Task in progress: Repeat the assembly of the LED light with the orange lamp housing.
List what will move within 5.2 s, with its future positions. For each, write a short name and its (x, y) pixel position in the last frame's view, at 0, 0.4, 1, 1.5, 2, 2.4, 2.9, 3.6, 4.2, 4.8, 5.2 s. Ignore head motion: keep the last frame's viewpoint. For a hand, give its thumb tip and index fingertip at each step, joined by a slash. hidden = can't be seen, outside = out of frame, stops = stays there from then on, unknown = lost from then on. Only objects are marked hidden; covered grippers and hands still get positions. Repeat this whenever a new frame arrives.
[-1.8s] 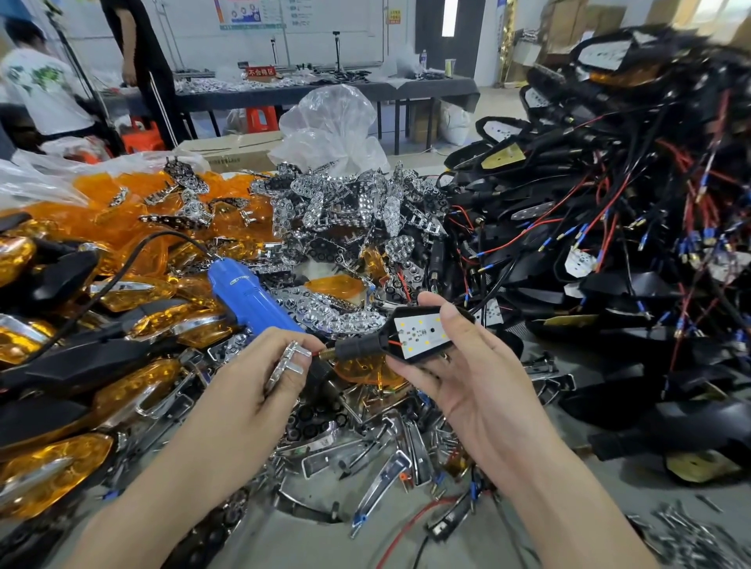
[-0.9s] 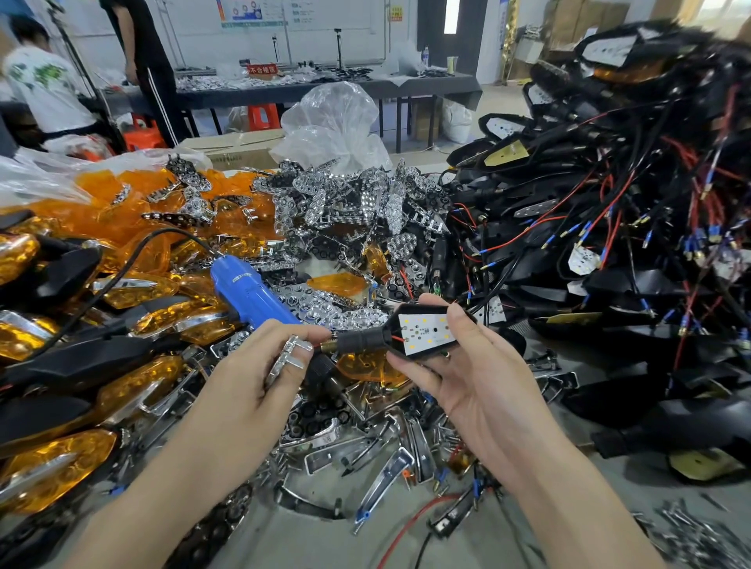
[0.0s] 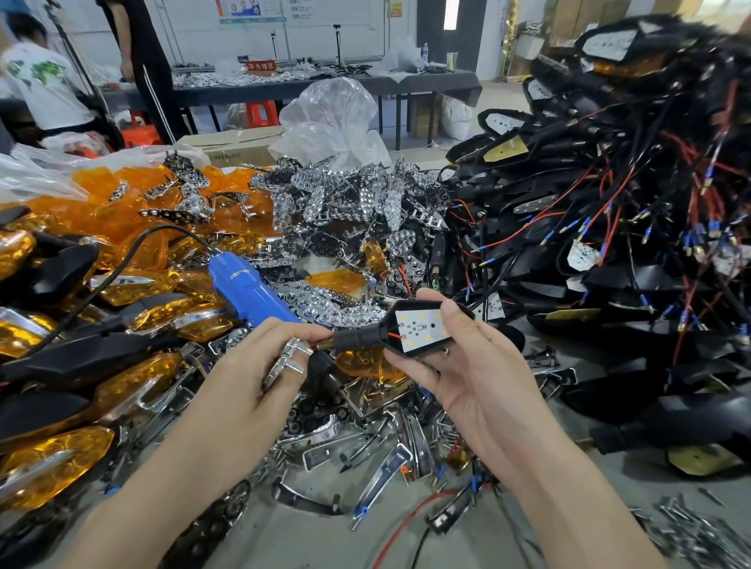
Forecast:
black turn signal housing with LED board and cable: (412, 328) (411, 327) (409, 339) (407, 339) (412, 353) (414, 319) (405, 320) (410, 331) (399, 346) (404, 350) (394, 353)
chrome multi-hole LED reflector: (287, 360) (287, 360) (243, 334) (330, 322) (412, 329) (421, 344) (405, 352) (407, 348) (374, 332) (397, 343) (394, 347)
left hand: (307, 352)/(335, 340) (305, 352)/(336, 337) (243, 271)/(275, 274) (337, 326)/(320, 289) (377, 336)/(387, 319) (383, 339)/(401, 334) (371, 346)/(384, 335) (408, 384)/(401, 356) (375, 368)/(383, 315) (397, 377)/(398, 317) (395, 381)/(397, 316)
right hand: (445, 305)/(410, 298) (443, 306)/(410, 297) (435, 317)/(407, 312) (434, 316)/(408, 312) (433, 317)/(412, 310) (433, 307)/(410, 301) (422, 312)/(394, 305) (414, 323)/(389, 320) (418, 319)/(395, 317) (408, 321)/(384, 315) (438, 302)/(386, 309)

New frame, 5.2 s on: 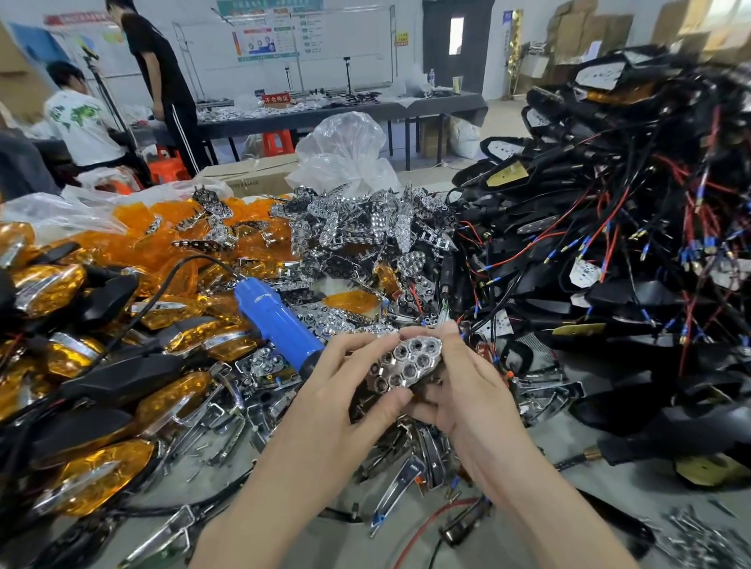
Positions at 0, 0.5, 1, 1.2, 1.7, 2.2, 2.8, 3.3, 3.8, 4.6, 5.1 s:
black turn signal housing with LED board and cable: (405, 368) (405, 368) (420, 349) (439, 340) (436, 342) (431, 342) (432, 339) (432, 341) (430, 341) (428, 350) (421, 355)
chrome multi-hole LED reflector: (405, 363) (407, 364) (435, 343) (455, 334) (455, 337) (447, 337) (448, 336) (448, 337) (447, 337) (441, 345) (432, 350)
left hand: (406, 394)/(407, 335) (407, 395)/(404, 335) (375, 381)/(373, 323) (347, 377)/(355, 350) (348, 385)/(348, 381) (341, 378)/(344, 386) (338, 372)/(346, 383) (339, 368)/(349, 387) (336, 363)/(347, 384) (428, 374)/(425, 322) (447, 387)/(430, 316)
right hand: (444, 320)/(397, 328) (443, 317)/(392, 331) (455, 314)/(434, 314) (479, 309)/(456, 304) (489, 309)/(453, 311) (484, 314)/(447, 305) (481, 311)/(447, 304) (477, 313)/(440, 305) (471, 314)/(439, 308) (466, 321)/(437, 314) (451, 324)/(431, 317)

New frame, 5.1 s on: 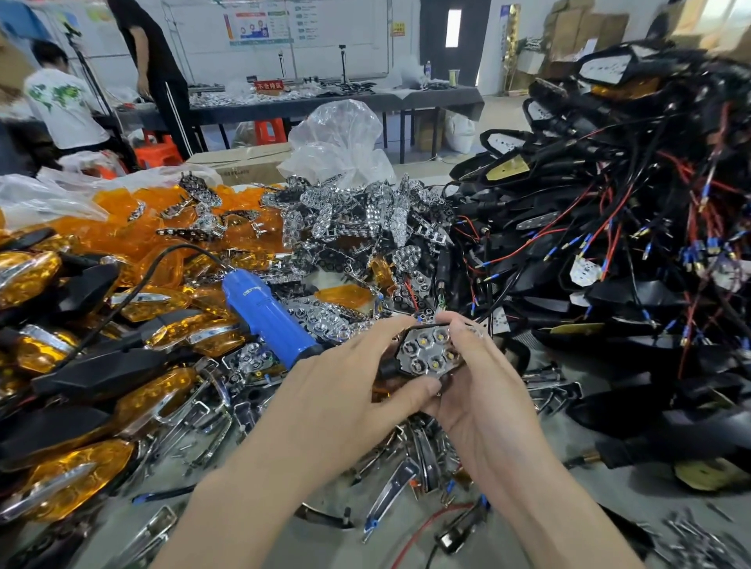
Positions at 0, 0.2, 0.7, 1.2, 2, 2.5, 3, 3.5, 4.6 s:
black turn signal housing with LED board and cable: (419, 355) (419, 355) (416, 353) (415, 350) (417, 349) (420, 346) (418, 349) (416, 352) (404, 357)
chrome multi-hole LED reflector: (431, 351) (431, 350) (430, 349) (427, 346) (430, 347) (433, 343) (431, 346) (427, 348) (410, 353)
left hand: (447, 391)/(429, 315) (439, 391)/(431, 315) (430, 374)/(421, 315) (426, 363)/(404, 313) (420, 373)/(409, 322) (420, 367)/(413, 323) (414, 363)/(410, 342) (409, 361)/(408, 331) (417, 355)/(413, 326)
right hand: (450, 324)/(430, 316) (455, 318)/(436, 309) (466, 321)/(429, 308) (469, 322)/(428, 310) (470, 328)/(436, 315) (473, 326)/(441, 313) (467, 331)/(437, 318) (464, 331)/(433, 319) (450, 331)/(415, 325)

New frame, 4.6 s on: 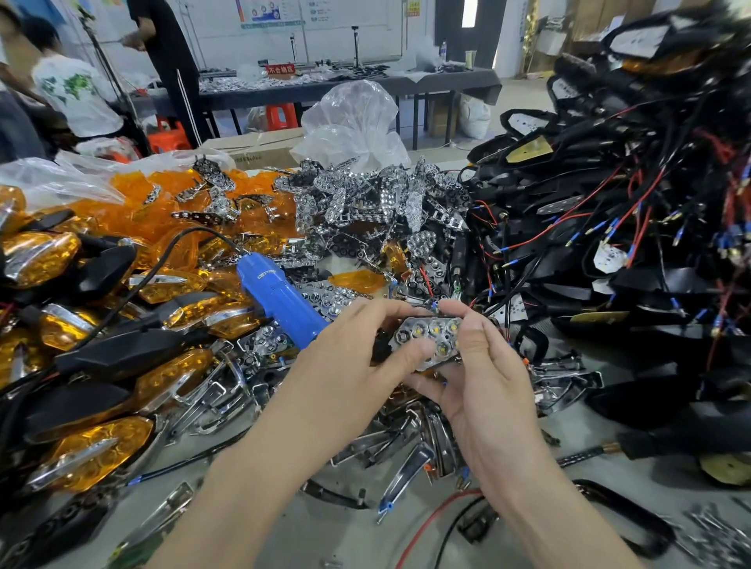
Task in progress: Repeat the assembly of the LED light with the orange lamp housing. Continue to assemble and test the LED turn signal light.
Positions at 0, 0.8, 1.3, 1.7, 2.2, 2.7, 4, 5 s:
black turn signal housing with LED board and cable: (420, 341) (429, 338) (436, 340) (438, 347) (465, 341) (534, 338) (439, 346) (432, 334)
chrome multi-hole LED reflector: (427, 338) (434, 338) (438, 347) (439, 353) (478, 336) (548, 331) (443, 338) (441, 341)
left hand: (434, 339)/(430, 310) (431, 338)/(449, 318) (435, 327)/(457, 321) (425, 345)/(443, 332) (403, 347)/(409, 336) (452, 373)/(455, 382) (430, 324)/(427, 385) (435, 347)/(447, 315)
right hand: (468, 316)/(432, 309) (461, 316)/(415, 309) (461, 324)/(442, 324) unknown

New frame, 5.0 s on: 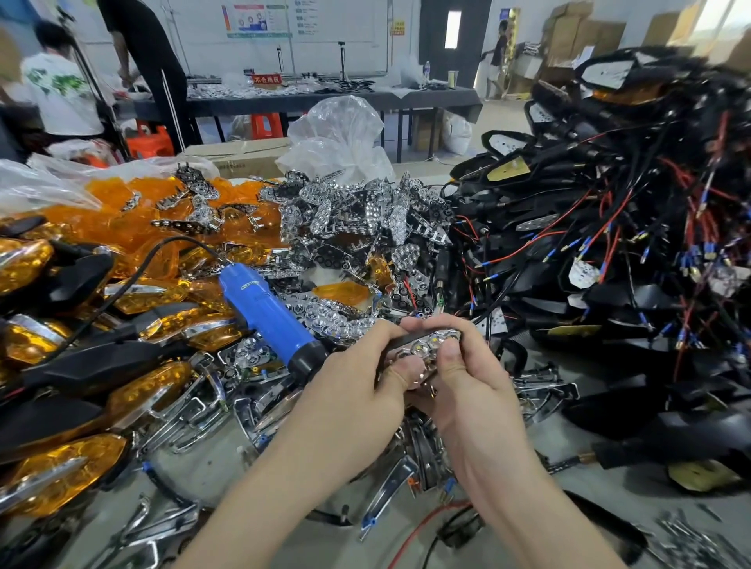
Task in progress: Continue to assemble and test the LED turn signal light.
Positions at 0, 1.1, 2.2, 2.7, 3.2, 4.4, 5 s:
black turn signal housing with LED board and cable: (417, 345) (399, 338) (419, 358) (414, 367) (410, 361) (482, 341) (478, 340)
chrome multi-hole LED reflector: (425, 352) (406, 344) (424, 360) (420, 363) (415, 359) (494, 337) (491, 335)
left hand: (419, 358)/(431, 327) (420, 348)/(417, 336) (426, 350)/(447, 343) (406, 340)/(438, 340) (423, 353)/(437, 332) (398, 362)/(397, 381) (386, 351)/(396, 370)
right hand: (439, 335)/(414, 329) (431, 330)/(434, 324) (451, 330)/(412, 324) (449, 328)/(409, 329) (429, 329)/(411, 324) (525, 304)/(496, 301) (519, 302)/(493, 300)

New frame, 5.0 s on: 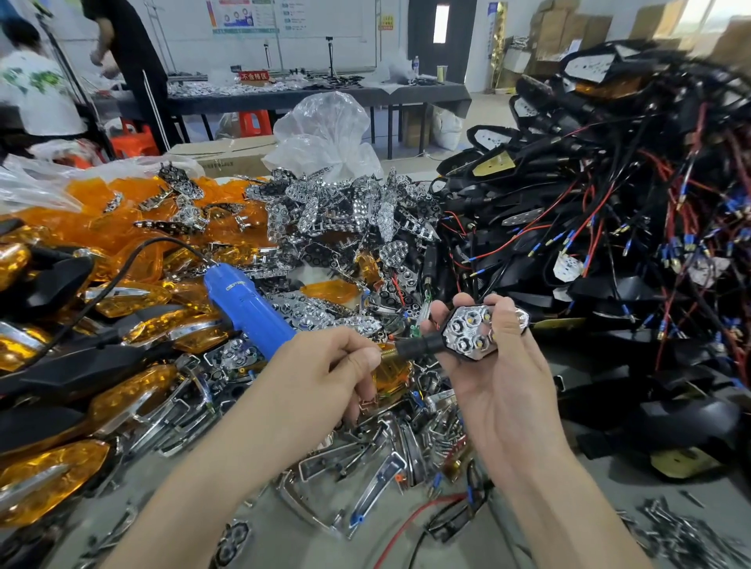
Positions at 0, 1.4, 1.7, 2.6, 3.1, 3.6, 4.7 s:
black turn signal housing with LED board and cable: (462, 336) (396, 373) (403, 380) (393, 350) (394, 347) (391, 349) (385, 347)
chrome multi-hole LED reflector: (475, 331) (400, 349) (407, 357) (401, 343) (402, 342) (399, 343) (393, 342)
left hand: (371, 350)/(381, 368) (386, 362)/(416, 386) (368, 370)/(391, 381) (389, 344)/(401, 331) (392, 343)/(398, 322) (386, 343)/(400, 322) (380, 344)/(401, 321)
right hand: (503, 297)/(477, 295) (438, 328)/(403, 319) (440, 336)/(415, 334) (432, 315)/(390, 294) (423, 318)/(393, 310) (421, 322)/(393, 312) (429, 310)/(390, 301)

